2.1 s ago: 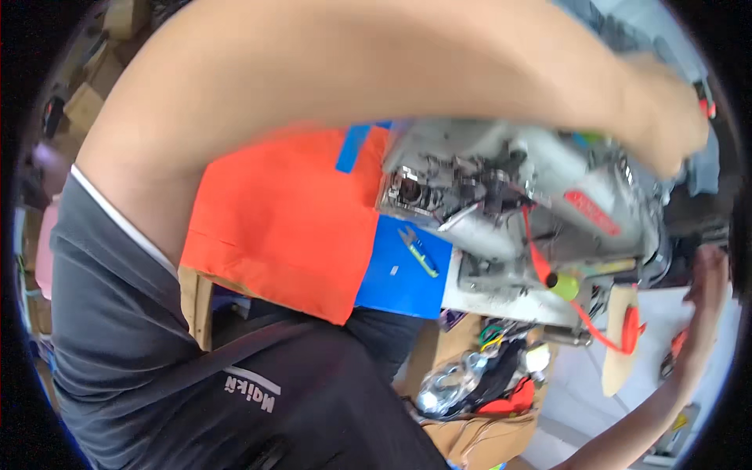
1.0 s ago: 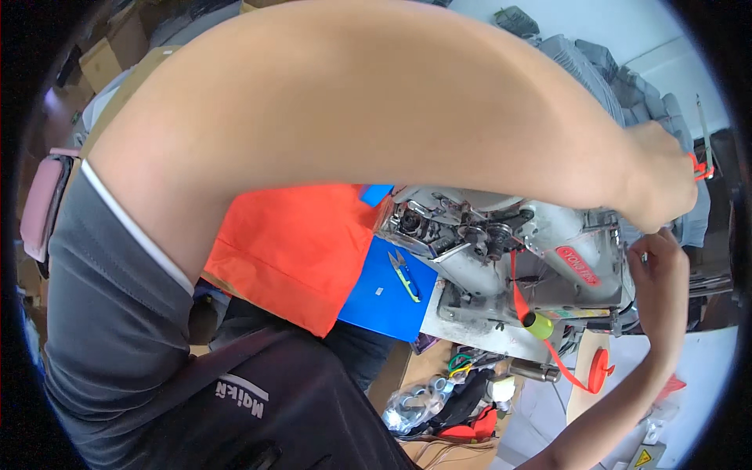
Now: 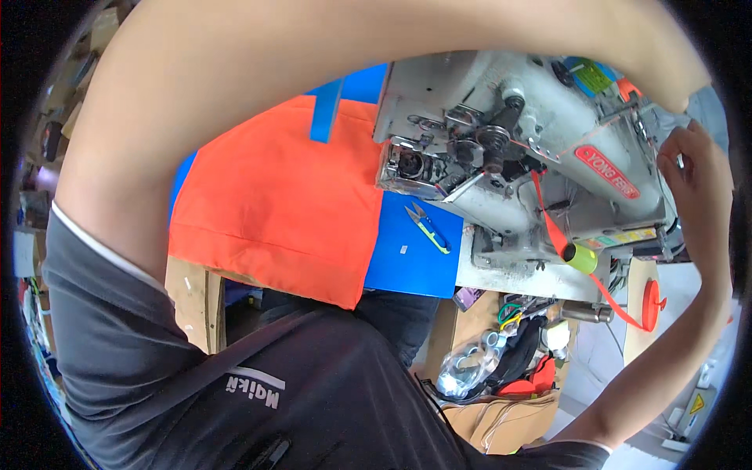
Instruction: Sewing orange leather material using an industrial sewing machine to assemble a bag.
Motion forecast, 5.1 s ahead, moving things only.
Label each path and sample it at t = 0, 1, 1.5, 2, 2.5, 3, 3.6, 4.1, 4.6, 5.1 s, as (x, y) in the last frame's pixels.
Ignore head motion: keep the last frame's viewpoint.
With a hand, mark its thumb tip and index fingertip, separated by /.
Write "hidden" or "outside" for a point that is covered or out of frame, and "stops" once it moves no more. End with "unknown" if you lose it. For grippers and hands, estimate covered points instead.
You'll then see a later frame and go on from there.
left hand: (669, 87)/(670, 66) (672, 104)/(671, 91) (668, 106)/(675, 102) (665, 106)/(674, 106) (624, 143)/(630, 156) (677, 91)/(699, 98) (445, 307)/(461, 282) (415, 219)/(413, 211) (424, 192)/(416, 172) (418, 219)/(414, 211)
right hand: (669, 142)/(671, 136) (667, 140)/(667, 135) (668, 148)/(671, 144) (664, 141)/(665, 141) (638, 200)/(623, 213) (665, 130)/(666, 169) (542, 271)/(511, 276) (453, 208)/(459, 216) (462, 172)/(473, 183) (442, 207)/(442, 195)

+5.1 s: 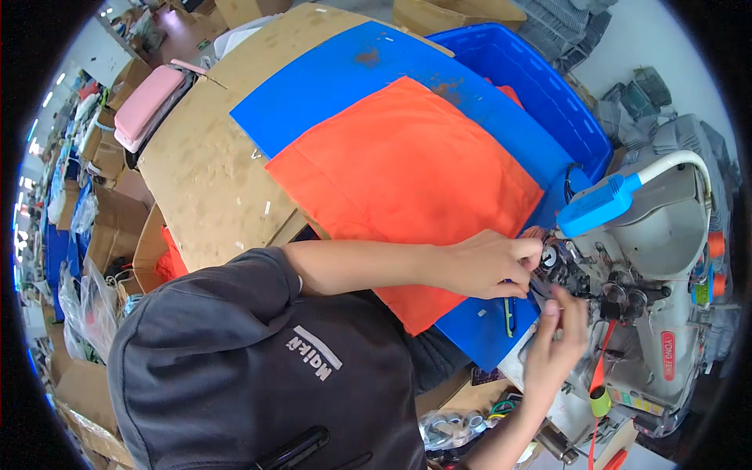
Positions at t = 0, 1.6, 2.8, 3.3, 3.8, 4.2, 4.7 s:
left hand: (521, 296)/(523, 288) (541, 237)/(536, 239) (536, 248)/(530, 233) (510, 277)/(507, 268) (479, 202)/(477, 194) (472, 204)/(468, 157) (540, 291)/(550, 213)

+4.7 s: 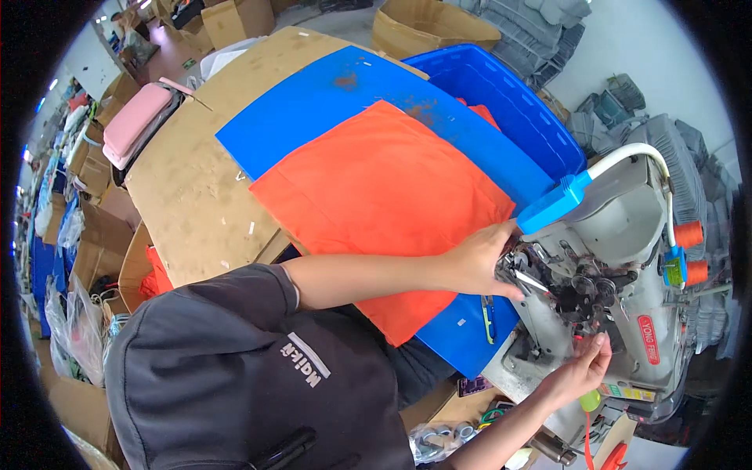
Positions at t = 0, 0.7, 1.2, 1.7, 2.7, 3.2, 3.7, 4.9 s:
orange leather bag piece: (382, 202) (386, 204) (408, 234) (426, 235) (411, 217) (413, 220) (416, 217) (418, 205)
left hand: (517, 296)/(522, 222) (461, 286)/(464, 287) (494, 243)/(499, 236) (525, 237)/(535, 231) (444, 325)/(464, 312) (448, 324)/(467, 312) (446, 325)/(471, 311) (471, 276)/(494, 259)
right hand: (602, 341)/(601, 333) (452, 295)/(447, 303) (488, 283)/(477, 284) (509, 278)/(495, 276) (524, 311)/(519, 308) (623, 378)/(627, 381) (504, 282)/(501, 266) (509, 279)/(498, 275)

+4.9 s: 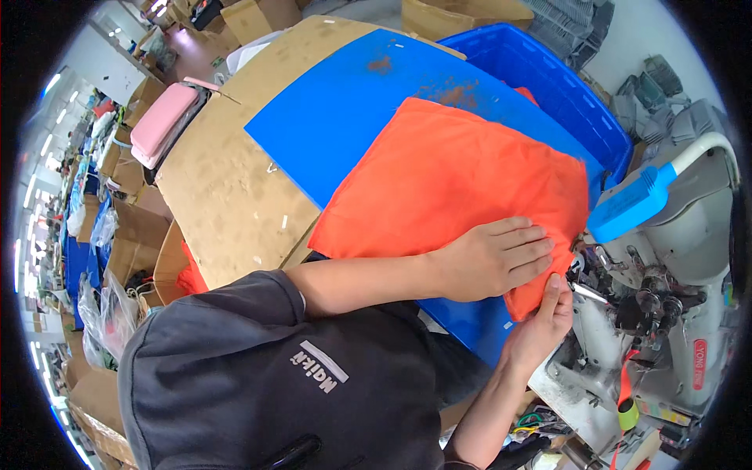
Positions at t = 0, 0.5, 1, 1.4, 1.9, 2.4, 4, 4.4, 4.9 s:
orange leather bag piece: (461, 194) (456, 191) (450, 189) (455, 186) (455, 183) (454, 181) (430, 194) stops
left hand: (519, 276)/(545, 257) (523, 272)/(550, 254) (517, 275)/(542, 259) (518, 272)/(544, 254) (520, 263)/(543, 246) (528, 260)/(549, 239) (577, 299)/(582, 224) (580, 285)/(577, 236) (577, 282)/(574, 239)

